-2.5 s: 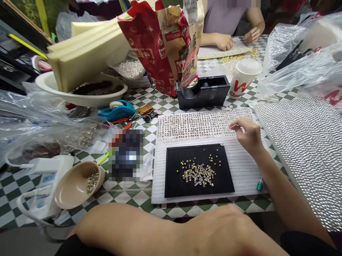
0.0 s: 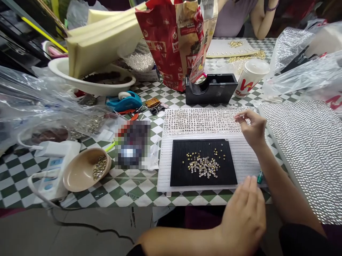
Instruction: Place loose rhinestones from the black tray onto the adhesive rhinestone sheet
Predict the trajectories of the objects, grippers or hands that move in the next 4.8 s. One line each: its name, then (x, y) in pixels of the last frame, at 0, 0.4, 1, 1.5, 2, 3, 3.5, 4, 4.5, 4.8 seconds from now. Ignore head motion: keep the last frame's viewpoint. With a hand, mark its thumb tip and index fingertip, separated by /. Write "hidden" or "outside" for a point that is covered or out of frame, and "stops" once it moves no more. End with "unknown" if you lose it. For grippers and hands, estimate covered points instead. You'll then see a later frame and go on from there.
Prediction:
green glue tube: (260, 176) (253, 170) (243, 161) (171, 153) (169, 159) stops
small clear plastic glue cone: (240, 117) (250, 115) (277, 112) (248, 119) (245, 120) (241, 121) (241, 123) (245, 129) stops
left hand: (257, 205)/(259, 187) (272, 182)/(266, 174) (240, 178)/(244, 174) (170, 171)/(174, 158) (142, 146)/(138, 135) (225, 247)/(220, 245) (234, 244)/(231, 234) (230, 238)/(226, 237) (229, 240)/(224, 238) (227, 235)/(223, 236)
right hand: (237, 117)/(235, 119) (244, 115)/(244, 116) (270, 109)/(274, 112) (241, 120)/(242, 120) (241, 122)/(242, 123) (238, 123)/(240, 125) (238, 124)/(237, 124) (240, 130)/(240, 129) stops

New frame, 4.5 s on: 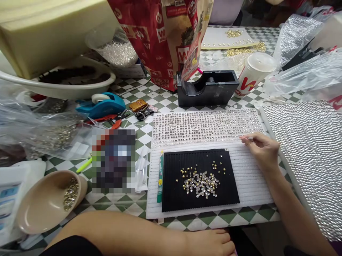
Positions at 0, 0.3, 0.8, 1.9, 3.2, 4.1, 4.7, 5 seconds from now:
small clear plastic glue cone: (246, 138) (247, 138) (248, 139) (254, 139) (255, 138) (259, 138) (262, 138) (261, 138)
left hand: outside (229, 255)/(224, 255) outside/(222, 254) outside/(226, 253) outside/(227, 254) outside/(224, 255) outside outside/(226, 254)
right hand: (241, 138)/(242, 139) (243, 137)/(241, 139) (243, 137)/(241, 140) (253, 137)/(247, 139) (254, 136)/(249, 139) (256, 135)/(251, 138) (259, 136)/(255, 138) (260, 136)/(254, 138)

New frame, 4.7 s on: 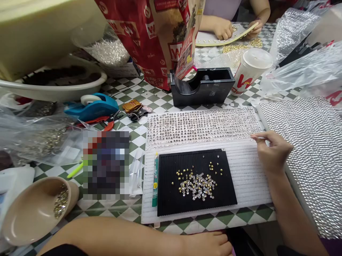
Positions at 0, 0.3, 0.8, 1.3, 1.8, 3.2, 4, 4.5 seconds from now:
small clear plastic glue cone: (259, 137) (258, 137) (260, 138) (260, 137) (264, 138) (266, 137) (268, 137) (272, 137)
right hand: (256, 135)/(252, 137) (258, 135)/(251, 137) (258, 135)/(254, 137) (258, 135)/(254, 138) (264, 135)/(254, 138) (267, 135)/(257, 136) (269, 134)/(259, 136) (269, 135)/(265, 135)

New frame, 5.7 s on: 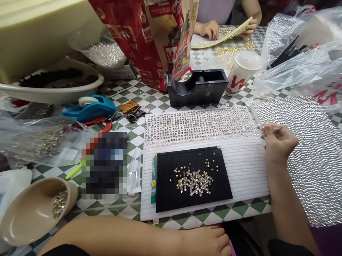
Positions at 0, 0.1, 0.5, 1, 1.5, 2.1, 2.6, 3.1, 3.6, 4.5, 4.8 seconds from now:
small clear plastic glue cone: (269, 128) (271, 129) (269, 131) (229, 159) (224, 175) (234, 179) (228, 181) (231, 187) (229, 186) (236, 191) (236, 188)
left hand: (225, 254)/(221, 252) outside/(221, 253) outside (230, 187)/(228, 176) (225, 180)/(220, 182) (235, 204)/(233, 198) (229, 194)/(223, 191) (236, 211)/(230, 203) (232, 202)/(222, 198) (235, 209)/(232, 205) (235, 199)/(231, 190)
right hand: (265, 126)/(265, 125) (267, 126)/(266, 123) (265, 132)/(261, 123) (249, 169)/(232, 155) (235, 191)/(224, 189) (236, 193)/(239, 200) (235, 193)/(238, 201) (236, 200)/(242, 215) (231, 197)/(234, 206) (236, 199)/(241, 208) (235, 196)/(246, 190)

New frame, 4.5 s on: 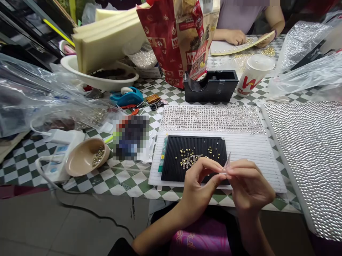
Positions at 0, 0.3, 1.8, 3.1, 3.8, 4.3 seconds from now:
small clear plastic glue cone: (228, 164) (228, 162) (262, 155) (263, 135) (268, 134) (271, 132)
left hand: (224, 177)/(222, 174) (226, 170)/(224, 165) (262, 172)/(264, 160) (231, 165)/(236, 158) stops
right hand: (228, 173)/(228, 173) (227, 170)/(235, 161) unknown

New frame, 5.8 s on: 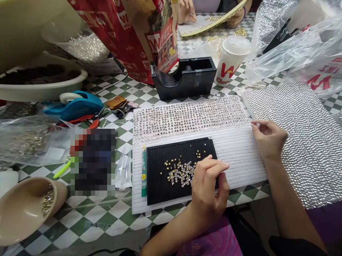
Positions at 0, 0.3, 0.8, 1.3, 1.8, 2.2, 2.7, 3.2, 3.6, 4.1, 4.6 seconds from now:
small clear plastic glue cone: (255, 124) (258, 124) (260, 125) (259, 126) (251, 125) (251, 126) (248, 125) (247, 125) (255, 125) (230, 150) (177, 162)
left hand: (221, 174)/(229, 168) (221, 175)/(229, 168) (221, 174)/(228, 168) (221, 174)/(228, 168) (221, 174)/(228, 168) (221, 174)/(228, 167) (222, 174)/(229, 167) (222, 174)/(228, 167) (221, 172)/(229, 166) (227, 167)/(224, 157) (168, 158)/(166, 157)
right hand: (252, 125)/(252, 122) (254, 124)/(254, 121) (257, 125)/(256, 122) (257, 126)/(256, 122) (249, 127)/(246, 124) (249, 127)/(246, 124) (247, 127)/(243, 125) (247, 127)/(242, 126) (250, 126)/(252, 122) (232, 149)/(233, 146) (212, 176)/(212, 168)

